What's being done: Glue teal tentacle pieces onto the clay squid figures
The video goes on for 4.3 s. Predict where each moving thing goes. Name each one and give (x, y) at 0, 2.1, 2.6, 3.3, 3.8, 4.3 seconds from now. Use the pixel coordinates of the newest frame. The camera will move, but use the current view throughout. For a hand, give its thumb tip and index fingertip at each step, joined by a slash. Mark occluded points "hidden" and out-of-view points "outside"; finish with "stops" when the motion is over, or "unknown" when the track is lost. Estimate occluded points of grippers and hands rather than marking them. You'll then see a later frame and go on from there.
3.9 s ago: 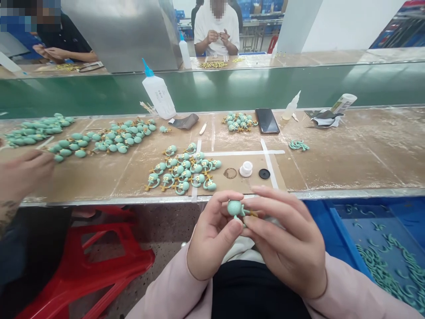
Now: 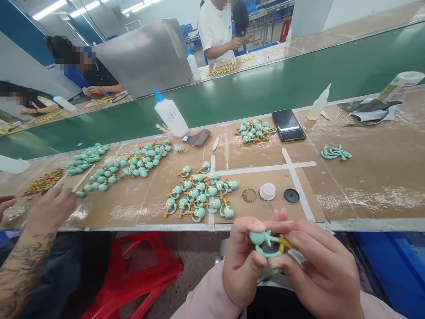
teal squid figure with orange legs: (264, 238) (221, 167) stops
curved teal tentacle piece: (268, 254) (220, 172) stops
teal squid figure with orange legs: hidden hidden (154, 208) (261, 281) outside (264, 274)
curved teal tentacle piece: hidden hidden hidden (340, 179) (308, 190) (273, 177)

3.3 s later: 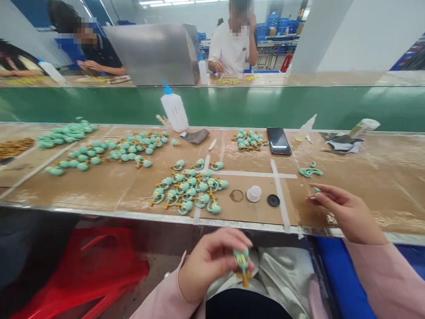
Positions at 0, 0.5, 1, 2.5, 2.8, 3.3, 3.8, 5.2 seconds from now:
teal squid figure with orange legs: (243, 264) outside (242, 269) (234, 253) (233, 253) (230, 249) (230, 234) (242, 239)
curved teal tentacle piece: (316, 191) (291, 194) (263, 180) (264, 189) (262, 190) (262, 192) (248, 225) (247, 248)
left hand: (240, 263)/(243, 251) outside/(270, 313) (244, 279)/(246, 259) (235, 257)/(237, 243) (234, 256)/(236, 242) (232, 253)/(234, 238) (234, 242)/(231, 222) (250, 256)/(249, 230)
right hand: (317, 192)/(314, 189) (287, 196)/(294, 205) (259, 183)/(267, 189) (261, 189)/(268, 195) (258, 191)/(268, 198) (258, 192)/(268, 200) (250, 225)/(249, 230) (258, 255)/(252, 260)

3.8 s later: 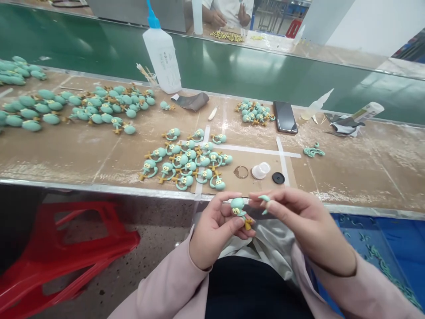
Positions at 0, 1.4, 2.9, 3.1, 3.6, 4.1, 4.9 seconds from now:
teal squid figure with orange legs: (240, 211) (261, 217) (273, 234) (273, 238) (261, 224) (260, 225) (253, 208)
curved teal tentacle piece: (265, 202) (269, 226) (282, 257) (280, 260) (266, 241) (269, 242) (258, 219)
left hand: (247, 219)/(239, 198) (274, 235)/(270, 207) (272, 260)/(278, 236) (273, 262)/(276, 239) (271, 252)/(265, 214) (262, 245)/(269, 220) (255, 225)/(260, 203)
right hand: (270, 202)/(265, 207) (279, 232)/(275, 238) (287, 254)/(280, 240) (280, 251)/(278, 237) (271, 241)/(266, 223) (276, 243)/(264, 223) (261, 219)/(261, 210)

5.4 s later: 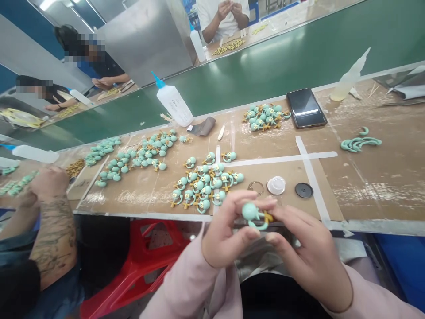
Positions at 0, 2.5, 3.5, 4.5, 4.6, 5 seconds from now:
teal squid figure with orange legs: (254, 213) (238, 164) stops
teal squid figure with orange legs: (155, 163) (137, 184) (279, 263) (254, 233) (251, 228) (252, 226)
curved teal tentacle piece: hidden (362, 161) (296, 243) (293, 176) (288, 174) (280, 173)
left hand: (256, 228)/(256, 199) (143, 189)/(144, 180) (291, 292)/(298, 265) (258, 244)/(256, 225) (255, 238)/(253, 218) (254, 235)/(254, 215)
right hand: (272, 235)/(268, 216) (366, 165)/(357, 157) (305, 248)/(290, 227) (292, 180)/(296, 188) (288, 173)/(294, 182) (281, 173)/(288, 182)

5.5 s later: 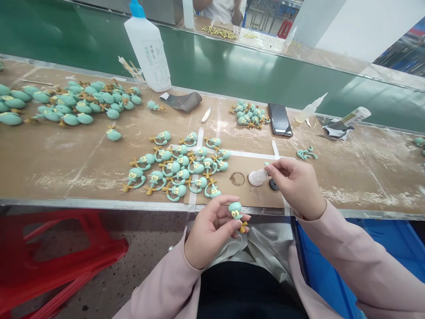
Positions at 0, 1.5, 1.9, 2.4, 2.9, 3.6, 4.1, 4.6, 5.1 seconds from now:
teal squid figure with orange legs: (236, 214) (235, 211) (241, 212) (256, 215) (259, 218) (273, 228) (286, 242) (288, 248) (285, 245)
curved teal tentacle piece: (267, 167) (272, 175) (280, 196) (279, 213) (281, 220) (283, 232) (294, 266) (300, 276) (296, 271)
left hand: (246, 220)/(237, 202) (245, 217)/(236, 201) (250, 220)/(241, 197) (263, 226)/(256, 200) (267, 231)/(260, 203) (275, 240)/(282, 210) (287, 262)/(293, 238) (297, 277)/(287, 247) (290, 274)/(288, 248)
right hand: (267, 168)/(270, 175) (274, 176)/(277, 186) (282, 197)/(273, 200) (284, 212)/(275, 219) (287, 223)/(280, 233) (292, 240)/(288, 246) (304, 269)/(314, 247) (323, 294)/(290, 247) (318, 287)/(291, 253)

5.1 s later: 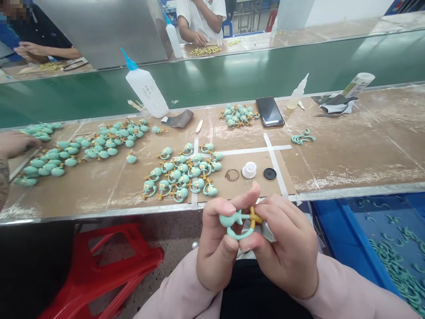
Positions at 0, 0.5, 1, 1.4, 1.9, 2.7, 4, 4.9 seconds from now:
teal squid figure with orange legs: (234, 218) (233, 220) (231, 218) (236, 221) (236, 226) (235, 229) (229, 202) hidden
curved teal tentacle piece: (240, 236) (240, 238) (238, 236) (243, 240) (243, 245) (240, 246) (234, 212) hidden
teal squid figure with orange legs: (131, 159) (131, 159) (131, 159) (131, 159) (131, 159) (131, 159) (131, 159) (122, 161)
left hand: (233, 237)/(232, 219) (229, 239)/(233, 219) (227, 238)/(229, 216) (233, 239)/(237, 219) (233, 244)/(238, 229) (229, 248)/(234, 233) (227, 212)/(227, 186) unknown
right hand: (246, 242)/(252, 227) (242, 238)/(251, 226) (237, 241)/(248, 224) (248, 247)/(257, 232) (247, 252)/(258, 236) (244, 248)/(253, 236) (245, 216)/(245, 196) (313, 144)/(308, 145)

